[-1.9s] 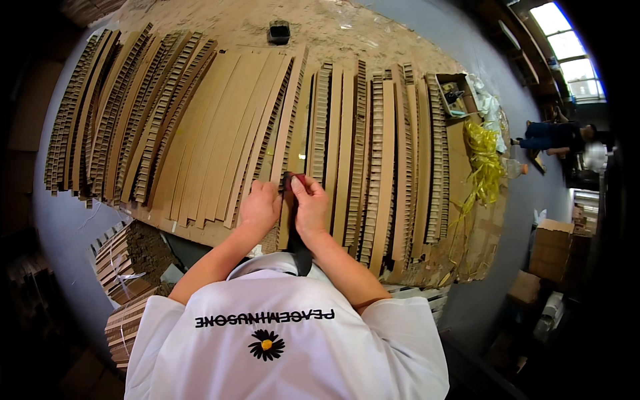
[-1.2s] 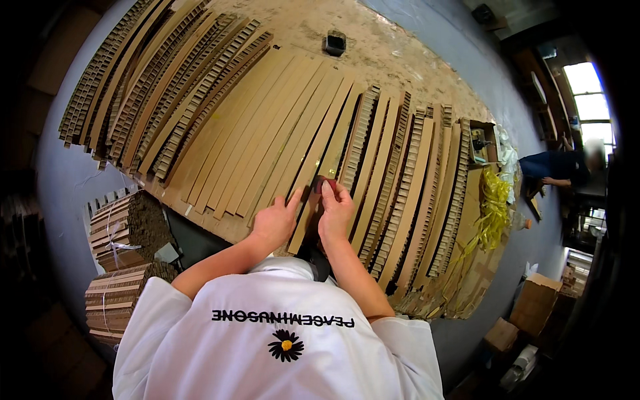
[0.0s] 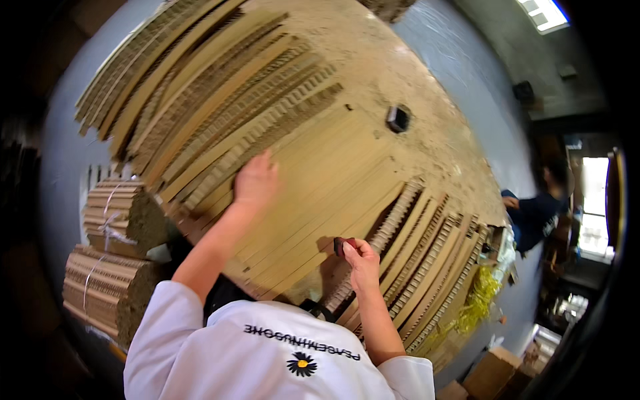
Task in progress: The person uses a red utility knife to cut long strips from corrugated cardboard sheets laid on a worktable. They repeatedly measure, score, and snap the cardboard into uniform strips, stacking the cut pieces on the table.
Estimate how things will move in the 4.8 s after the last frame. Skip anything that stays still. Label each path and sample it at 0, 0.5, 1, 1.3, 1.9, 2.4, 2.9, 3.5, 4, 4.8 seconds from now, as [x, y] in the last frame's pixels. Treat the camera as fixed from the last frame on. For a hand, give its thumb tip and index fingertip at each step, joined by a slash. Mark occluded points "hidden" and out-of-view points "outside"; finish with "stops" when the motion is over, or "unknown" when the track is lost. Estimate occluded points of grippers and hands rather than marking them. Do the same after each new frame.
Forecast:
small red and black hand tool: [343, 246] [407, 119] [399, 120] [415, 105] [325, 122] [320, 130] [320, 131] [318, 132] [314, 132] [327, 139]
honeycomb cardboard strip: [265, 175] [265, 175] [265, 175] [265, 175] [308, 184] [312, 190] [313, 191] [309, 193] [300, 188] [296, 181]
left hand: [272, 166]/[263, 150] [231, 107]/[239, 97] [250, 138]/[253, 129] [272, 172]/[268, 156] [272, 172]/[270, 158] [276, 172]/[270, 157] [275, 171]/[271, 156] [273, 172]/[270, 156] [273, 169]/[270, 158] [274, 177]/[267, 155]
right hand: [346, 242]/[345, 238] [409, 119]/[413, 116] [401, 118]/[404, 117] [411, 106]/[413, 103] [327, 126]/[323, 118] [326, 130]/[319, 125] [328, 130]/[317, 126] [324, 133]/[316, 126] [324, 130]/[317, 123] [332, 142]/[326, 134]

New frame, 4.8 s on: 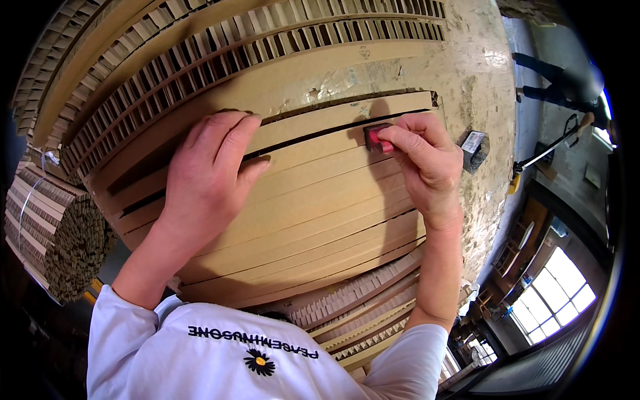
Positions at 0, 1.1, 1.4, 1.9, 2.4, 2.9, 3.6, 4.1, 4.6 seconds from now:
small red and black hand tool: [379, 139] [377, 134] [374, 135] [392, 160] [375, 153] [377, 149] [374, 150] [373, 148] [401, 179]
honeycomb cardboard strip: [285, 130] [261, 139] [264, 134] [258, 93] hidden hidden hidden hidden hidden
honeycomb cardboard strip: [290, 156] [290, 156] [290, 156] [290, 156] [266, 184] [267, 178] [268, 177] [271, 167] hidden
left hand: [253, 163]/[254, 120] [197, 199]/[216, 143] [193, 194]/[210, 139] [126, 181]/[150, 104] [229, 202]/[241, 161] [237, 203]/[246, 171] [234, 201]/[244, 169] [241, 193]/[248, 165] [142, 67]/outside
right hand: [382, 146]/[383, 133] [384, 139]/[383, 128] [383, 138]/[384, 130] [397, 166]/[399, 155] [382, 156]/[383, 148] [386, 152]/[383, 142] [381, 151]/[382, 144] [380, 150]/[377, 150] [406, 180]/[411, 174]

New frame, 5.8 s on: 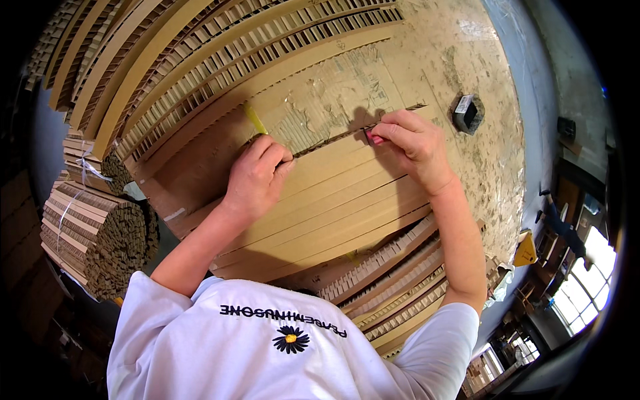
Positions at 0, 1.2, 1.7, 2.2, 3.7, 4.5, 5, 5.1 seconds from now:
small red and black hand tool: [375, 136] [429, 132] [382, 153] [379, 152] [398, 147] [383, 168] stops
honeycomb cardboard strip: [306, 179] [306, 179] [311, 176] [311, 176] [310, 151] hidden hidden hidden
honeycomb cardboard strip: hidden [307, 200] [307, 200] [307, 200] [307, 200] [314, 187] stops
left hand: [287, 164]/[284, 162] [147, 45]/[148, 33] [297, 175]/[295, 172] [298, 178]/[295, 175] [291, 166]/[286, 170] [296, 192]/[292, 189] stops
right hand: [380, 138]/[379, 131] [428, 141]/[430, 132] [387, 157]/[386, 150] [384, 155]/[383, 148] [407, 155]/[406, 146] [389, 171]/[387, 166] stops

